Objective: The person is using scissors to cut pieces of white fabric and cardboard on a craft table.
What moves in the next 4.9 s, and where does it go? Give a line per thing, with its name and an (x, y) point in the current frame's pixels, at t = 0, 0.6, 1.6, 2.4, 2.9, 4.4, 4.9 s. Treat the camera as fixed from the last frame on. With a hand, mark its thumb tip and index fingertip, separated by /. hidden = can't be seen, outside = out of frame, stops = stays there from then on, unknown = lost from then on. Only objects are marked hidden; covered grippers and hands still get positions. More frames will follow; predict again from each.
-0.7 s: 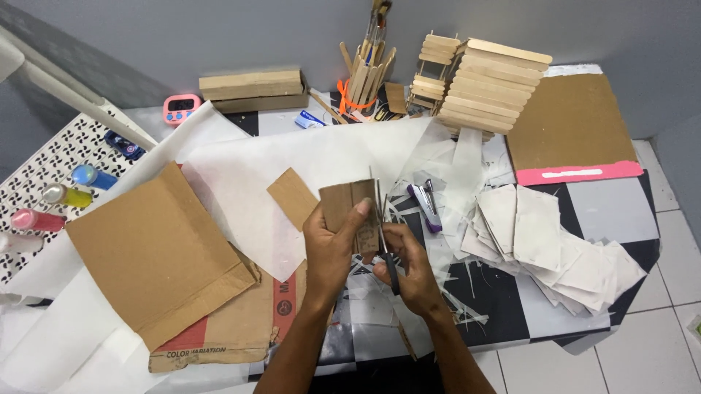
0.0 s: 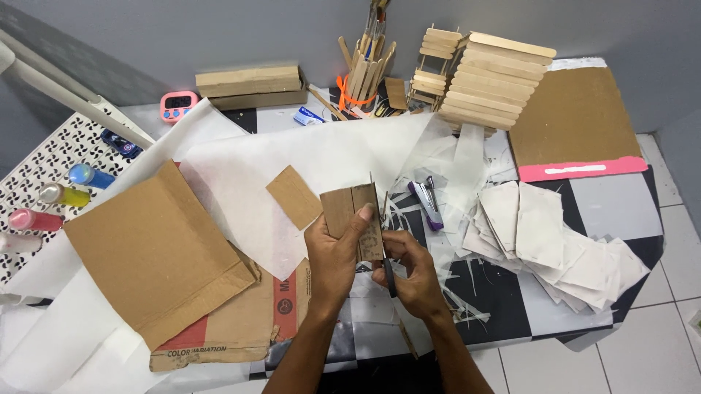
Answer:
black-handled scissors: (383, 245) (384, 240) (404, 213) (414, 237) stops
printed brown cardboard piece: (353, 219) (353, 221) (287, 240) (220, 257) (203, 279) (335, 177) (366, 181)
white fabric sheet: (301, 170) (301, 170) (301, 170) (305, 178) (293, 201) (356, 202) (327, 175)
small plain cardboard rectangle: (294, 197) (294, 197) (294, 197) (307, 194) (332, 178) hidden (376, 153)
left hand: (374, 207)/(370, 215) (374, 209)/(370, 219) (291, 231)/(288, 226) (208, 246)/(206, 235) (198, 271)/(206, 264) (329, 186)/(333, 178) (330, 203)/(327, 174)
right hand: (367, 272)/(372, 235) (369, 263)/(377, 235) (400, 247)/(406, 239) (371, 216)/(367, 207) (413, 114)/(403, 115) (363, 195)/(380, 114) (406, 169)/(404, 155)

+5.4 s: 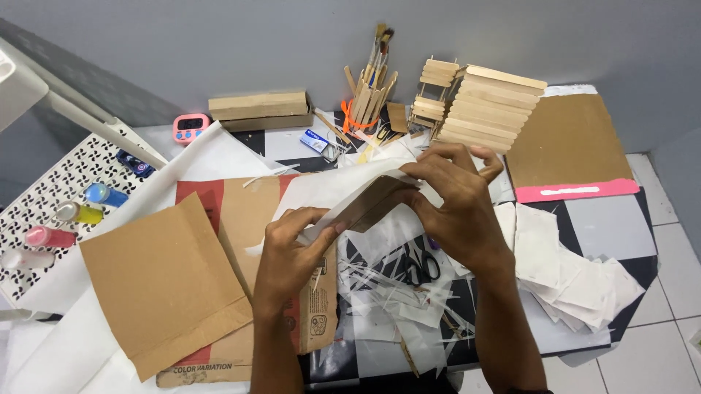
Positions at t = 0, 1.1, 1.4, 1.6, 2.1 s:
printed brown cardboard piece: (372, 202) (353, 196) (368, 207) (397, 194) (484, 131)
white fabric sheet: (350, 192) (386, 203) (353, 195) (360, 205) (367, 188)
left hand: (341, 227)/(340, 219) (327, 220)/(323, 211) (336, 227)/(329, 216) (331, 232)/(318, 210) (293, 200)/(286, 199)
right hand: (399, 188)/(400, 174) (421, 177)/(417, 132) (377, 205)/(389, 161) (401, 195)/(410, 170) (514, 130)/(513, 118)

